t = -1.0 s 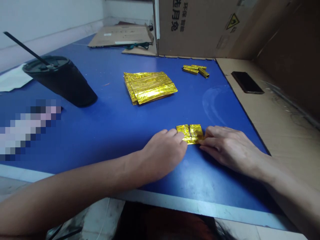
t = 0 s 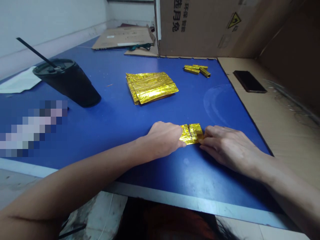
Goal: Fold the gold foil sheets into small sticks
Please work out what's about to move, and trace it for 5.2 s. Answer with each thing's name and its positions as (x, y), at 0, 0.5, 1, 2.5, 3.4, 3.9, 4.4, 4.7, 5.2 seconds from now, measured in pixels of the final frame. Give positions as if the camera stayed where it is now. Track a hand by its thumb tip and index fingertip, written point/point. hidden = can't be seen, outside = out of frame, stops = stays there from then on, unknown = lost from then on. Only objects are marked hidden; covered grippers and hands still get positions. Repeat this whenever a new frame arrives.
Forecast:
left hand: (184, 142)/(175, 139) (185, 143)/(185, 143) (187, 164)/(180, 156) (191, 168)/(188, 144) (188, 162)/(186, 145) (185, 155)/(185, 143) (185, 149)/(188, 142) (182, 138)/(186, 140) (183, 131)/(185, 133)
right hand: (203, 144)/(204, 149) (203, 144)/(202, 148) (203, 145)/(202, 147) (209, 150)/(203, 148) (213, 147)/(203, 144) (203, 141)/(196, 139) (202, 138)/(198, 140) (203, 134)/(200, 138) (203, 133)/(198, 135)

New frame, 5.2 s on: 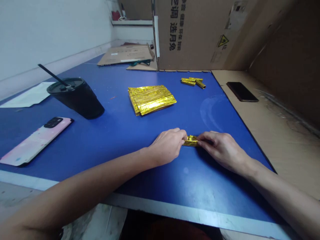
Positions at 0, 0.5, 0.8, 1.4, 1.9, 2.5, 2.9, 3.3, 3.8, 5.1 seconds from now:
folded gold foil piece: (190, 141) (191, 142) (190, 142) (189, 143) (190, 143) (190, 145) (192, 149) (192, 151) (193, 147) (194, 145)
left hand: (182, 141)/(184, 142) (182, 139)/(185, 141) (180, 137)/(182, 140) (180, 138)/(182, 141) (181, 139)/(183, 139) (185, 142)/(183, 142) (186, 146)/(182, 146) (187, 146)/(183, 145) (186, 142)/(183, 145) (195, 143)/(199, 143)
right hand: (201, 142)/(197, 144) (202, 141)/(198, 143) (201, 140)/(199, 143) (200, 141)/(191, 142) (199, 140)/(193, 143) (199, 141)/(195, 143) (199, 144)/(197, 147) (200, 146)/(198, 149) (201, 144)/(198, 149) (206, 147)/(203, 148)

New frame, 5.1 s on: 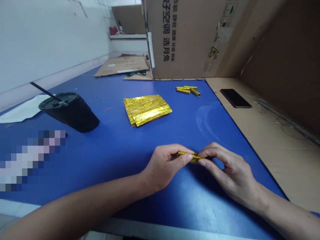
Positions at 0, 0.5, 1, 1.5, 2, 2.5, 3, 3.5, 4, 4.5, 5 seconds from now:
folded gold foil piece: (191, 158) (191, 159) (194, 166) (191, 167) (186, 164) (188, 154) (187, 146) (187, 149) stops
left hand: (191, 156)/(196, 156) (189, 158)/(193, 157) (189, 160)/(192, 160) (188, 158)/(188, 161) (186, 153)/(183, 157) (181, 145)/(186, 145) (180, 145)/(179, 148) (179, 152)/(176, 153) (181, 151)/(179, 154) (185, 164)/(187, 154) (193, 175)/(190, 150)
right hand: (203, 161)/(200, 161) (202, 157)/(200, 163) (196, 158)/(196, 163) (193, 168)/(198, 178) (191, 171)/(194, 177) (195, 158)/(195, 165) (197, 148)/(194, 149) (197, 153)/(195, 154) (198, 154)/(195, 155) (193, 161)/(194, 156) (195, 166)/(193, 153)

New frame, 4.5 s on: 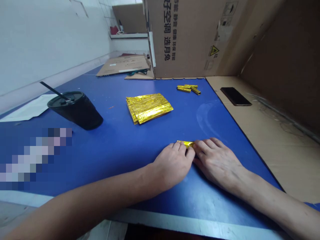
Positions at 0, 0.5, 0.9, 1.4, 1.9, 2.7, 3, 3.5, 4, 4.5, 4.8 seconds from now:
folded gold foil piece: (187, 145) (189, 145) (188, 143) (190, 143) (187, 140) (187, 140) (187, 141) (187, 141) (192, 140) (192, 140) (189, 142)
left hand: (187, 159)/(188, 150) (194, 169)/(191, 146) (200, 185)/(191, 146) (194, 180)/(188, 143) (191, 163)/(184, 134) (189, 161)/(184, 133) (190, 160)/(183, 132) (192, 164)/(188, 136) (199, 195)/(190, 149) (200, 195)/(193, 146) (198, 187)/(190, 147)
right hand: (194, 157)/(195, 152) (196, 161)/(194, 149) (193, 169)/(188, 146) (194, 176)/(193, 152) (189, 185)/(186, 154) (190, 185)/(185, 156) (188, 189)/(185, 157) (188, 182)/(187, 152) (197, 157)/(195, 138) (188, 168)/(186, 141) (193, 162)/(192, 138)

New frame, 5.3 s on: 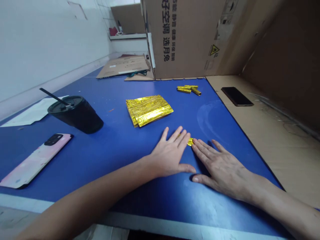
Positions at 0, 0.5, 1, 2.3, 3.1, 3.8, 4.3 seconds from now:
folded gold foil piece: (190, 142) (190, 141) (191, 138) (189, 138) stops
left hand: (199, 173)/(191, 136) (195, 167)/(189, 137) (195, 179)/(190, 145) (188, 165)/(186, 138) (189, 166)/(186, 139) (191, 164)/(186, 137) (191, 163)/(186, 136)
right hand: (194, 179)/(192, 146) (196, 172)/(192, 146) (197, 153)/(196, 135) (196, 159)/(195, 137) (195, 162)/(191, 139) (194, 160)/(191, 138) (191, 159)/(187, 139)

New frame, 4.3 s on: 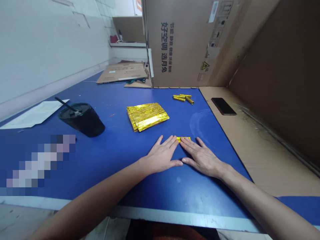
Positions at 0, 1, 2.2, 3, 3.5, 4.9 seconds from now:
folded gold foil piece: (182, 140) (182, 140) (182, 145) (184, 157) (182, 160) (176, 159)
left hand: (183, 164)/(179, 140) (188, 160)/(183, 139) (178, 148)/(179, 144) (183, 148)/(183, 149) (181, 151)/(182, 153) (178, 149)/(180, 152)
right hand: (184, 160)/(180, 143) (185, 155)/(183, 140) (190, 147)/(185, 142) (187, 149)/(186, 155) (186, 150)/(185, 148) (186, 153)/(182, 146)

